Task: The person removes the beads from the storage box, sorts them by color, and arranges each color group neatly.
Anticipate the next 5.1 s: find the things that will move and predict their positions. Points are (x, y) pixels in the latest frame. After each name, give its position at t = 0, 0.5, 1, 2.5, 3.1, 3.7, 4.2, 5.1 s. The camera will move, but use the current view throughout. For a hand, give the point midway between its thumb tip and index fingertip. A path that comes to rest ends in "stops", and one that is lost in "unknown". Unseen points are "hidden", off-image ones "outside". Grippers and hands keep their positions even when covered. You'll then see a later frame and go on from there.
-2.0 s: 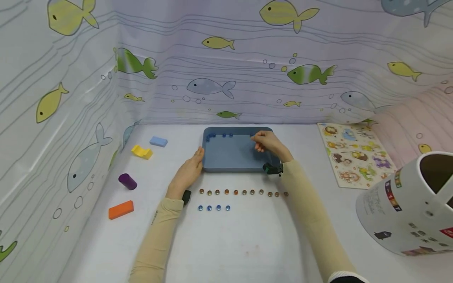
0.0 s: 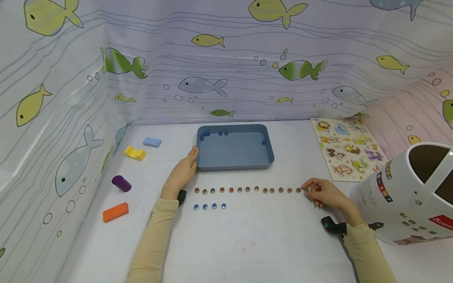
blue glass bead: (263, 143) (263, 143) (263, 143) (263, 143) (231, 134) (233, 139) (234, 162) (233, 204)
right hand: (300, 193) (305, 181) (268, 153) (232, 126) (227, 136) (230, 140) (229, 162) (227, 208)

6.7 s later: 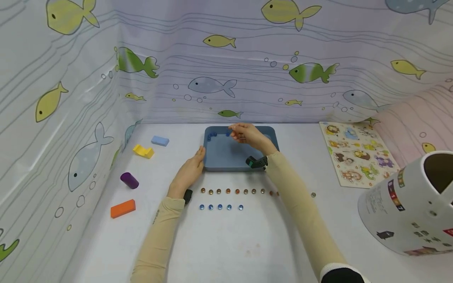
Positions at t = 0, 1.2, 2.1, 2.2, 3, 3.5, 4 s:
blue glass bead: hidden (235, 139) (241, 142) (240, 143) (252, 175) (252, 207) (250, 206)
right hand: (227, 128) (232, 141) (237, 141) (237, 143) (247, 176) (248, 209) (245, 210)

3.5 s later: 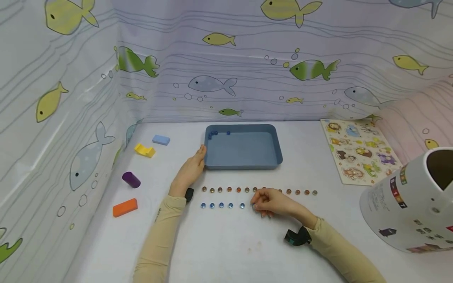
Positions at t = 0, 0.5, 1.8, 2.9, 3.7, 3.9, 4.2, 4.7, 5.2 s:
blue glass bead: (229, 133) (229, 133) (229, 133) (230, 140) (239, 141) (242, 139) (244, 140) (249, 150) (258, 168)
right hand: (250, 207) (246, 208) (223, 128) (226, 138) (234, 136) (238, 135) (239, 138) (244, 150) (254, 169)

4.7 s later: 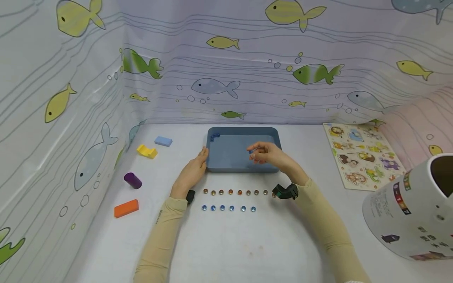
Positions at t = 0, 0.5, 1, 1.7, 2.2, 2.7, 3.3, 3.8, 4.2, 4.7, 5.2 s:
blue glass bead: (251, 153) (260, 170) (265, 194) (264, 208) stops
right hand: (246, 153) (256, 172) (261, 197) (258, 211) (265, 192) (250, 154) (223, 134) (213, 137) (209, 138) (210, 139) (207, 142)

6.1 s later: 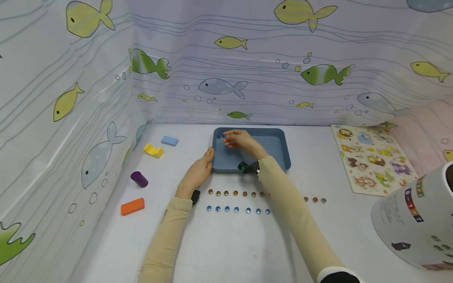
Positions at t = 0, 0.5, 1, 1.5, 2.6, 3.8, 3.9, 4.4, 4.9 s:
blue glass bead: (225, 138) (246, 135) (265, 143) (274, 160) (281, 203) (278, 212) stops
blue glass bead: (249, 136) (249, 136) (249, 136) (249, 136) (249, 136) (249, 136) (254, 136) (262, 137) (267, 137)
right hand: (221, 135) (242, 132) (260, 140) (270, 158) (277, 205) (277, 174) (271, 161) (263, 146) (263, 133)

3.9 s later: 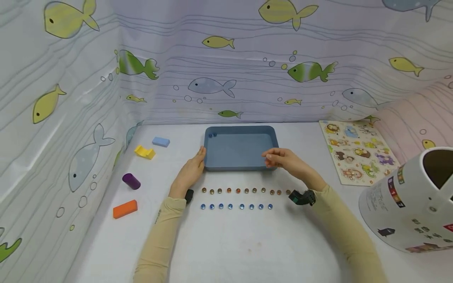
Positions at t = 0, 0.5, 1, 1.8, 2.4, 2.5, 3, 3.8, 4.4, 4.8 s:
blue glass bead: (251, 134) (254, 134) (257, 134) (247, 135) (241, 138) (241, 139) (243, 140) (273, 160) (280, 187) (282, 198)
right hand: (262, 158) (253, 144) (253, 131) (247, 129) (236, 137) (237, 138) (239, 137) (269, 159) (275, 188) (276, 201)

